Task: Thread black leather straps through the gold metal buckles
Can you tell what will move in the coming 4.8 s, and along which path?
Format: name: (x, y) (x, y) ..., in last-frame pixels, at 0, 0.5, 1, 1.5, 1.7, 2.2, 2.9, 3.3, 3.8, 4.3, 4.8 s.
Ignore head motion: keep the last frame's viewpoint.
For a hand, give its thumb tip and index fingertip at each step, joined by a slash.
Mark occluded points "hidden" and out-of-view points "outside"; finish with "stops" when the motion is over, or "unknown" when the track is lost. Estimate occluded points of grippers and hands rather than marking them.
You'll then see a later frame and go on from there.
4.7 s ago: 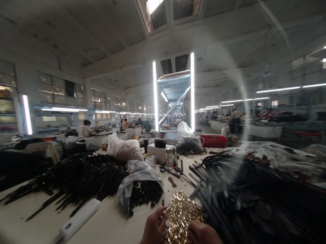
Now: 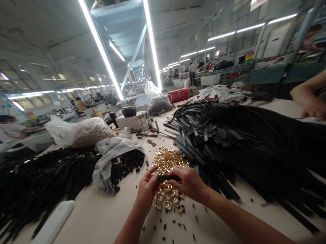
black leather strap: (169, 178) (169, 181) (170, 182) (167, 179) (169, 179) (185, 193) (168, 177) (169, 176) (170, 179) (173, 175) (176, 172)
left hand: (159, 174)/(157, 168) (168, 184)/(169, 180) (162, 179)/(162, 180) (158, 179)/(157, 174) (158, 177)/(158, 175) (159, 178)/(159, 172) (165, 178)/(163, 182) (164, 180)/(163, 183) (165, 182)/(164, 181) (141, 169)/(143, 167) (159, 169)/(158, 168)
right hand: (172, 180)/(170, 179) (173, 182)/(173, 183) (172, 182)/(174, 184) (174, 176)/(180, 183) (172, 179)/(180, 188) (170, 182)/(177, 193) (176, 176)/(174, 178) (168, 179)/(167, 175) (169, 179)/(171, 180) (172, 176)/(175, 180) (174, 171)/(176, 175)

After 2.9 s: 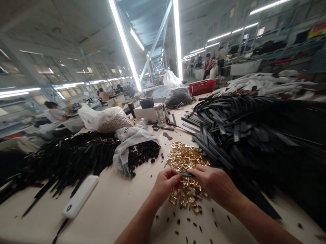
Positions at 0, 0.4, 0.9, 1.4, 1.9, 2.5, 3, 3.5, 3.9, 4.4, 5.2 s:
black leather strap: (186, 175) (187, 174) (189, 177) (192, 174) (196, 171) (192, 177) (192, 178) (191, 175) (194, 167) (194, 170) (192, 169)
gold metal buckle: hidden hidden hidden hidden hidden hidden hidden hidden hidden (174, 177) (172, 164)
left hand: (183, 175)/(180, 178) (182, 177)/(180, 179) (183, 180)/(182, 178) (157, 161)/(158, 159) (177, 165)/(175, 163) (184, 171)/(182, 171) (188, 176)/(184, 175) (185, 171)/(180, 174) (172, 169)/(170, 171) (178, 179)/(176, 175) (173, 165)/(173, 163)
right hand: (194, 175)/(192, 177) (186, 176)/(184, 172) (187, 177)/(188, 179) (190, 175)/(193, 178) (193, 170)/(194, 174) (189, 176)/(192, 178) (187, 180)/(182, 165) (189, 176)/(189, 177) (196, 170)/(193, 171) (193, 170)/(194, 172) (190, 171)/(190, 174)

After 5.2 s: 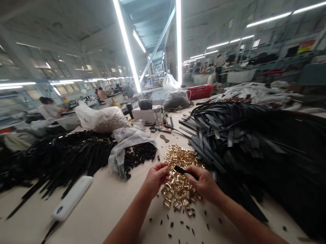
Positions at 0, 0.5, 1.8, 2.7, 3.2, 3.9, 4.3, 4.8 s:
black leather strap: (186, 173) (180, 178) (183, 177) (184, 179) (180, 173) stops
gold metal buckle: (168, 167) (170, 170) (173, 172) (175, 173) (180, 175) stops
left hand: (169, 168)/(169, 166) (170, 168)/(170, 166) (171, 168)/(171, 169) (176, 172)/(174, 174) (180, 176)/(178, 176) (180, 177)/(178, 171) (177, 174)/(176, 170) (181, 177)/(176, 174)
right hand: (185, 174)/(184, 178) (182, 179)/(185, 185) (183, 178)/(185, 183) (182, 181)/(182, 185) (182, 180)/(183, 185) (181, 181)/(180, 184) (183, 181)/(184, 187) (183, 179)/(190, 187)

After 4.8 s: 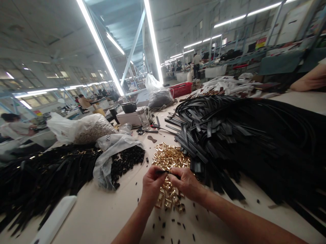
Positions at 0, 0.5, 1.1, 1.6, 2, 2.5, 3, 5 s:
black leather strap: (165, 172) (168, 174) (170, 187) (172, 166) (178, 163) (167, 154) (175, 147) hidden
gold metal buckle: (168, 173) (169, 172) (166, 179) (161, 171) (162, 172) hidden hidden hidden
left hand: (168, 174)/(163, 172) (163, 174)/(166, 174) (168, 184)/(166, 178) (161, 171)/(158, 173) (166, 172)/(164, 173) (173, 175)/(172, 178) (141, 158)/(143, 156) unknown
right hand: (170, 176)/(177, 182) (171, 174)/(179, 181) (169, 182)/(175, 189) (177, 167)/(175, 161) (165, 178)/(162, 172) (168, 170)/(163, 172) (180, 158)/(181, 167) unknown

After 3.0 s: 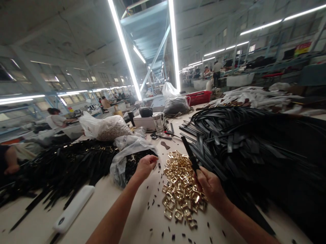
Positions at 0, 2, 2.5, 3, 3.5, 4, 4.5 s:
black leather strap: (192, 157) hidden hidden (174, 170) (170, 174) (171, 176) (170, 173)

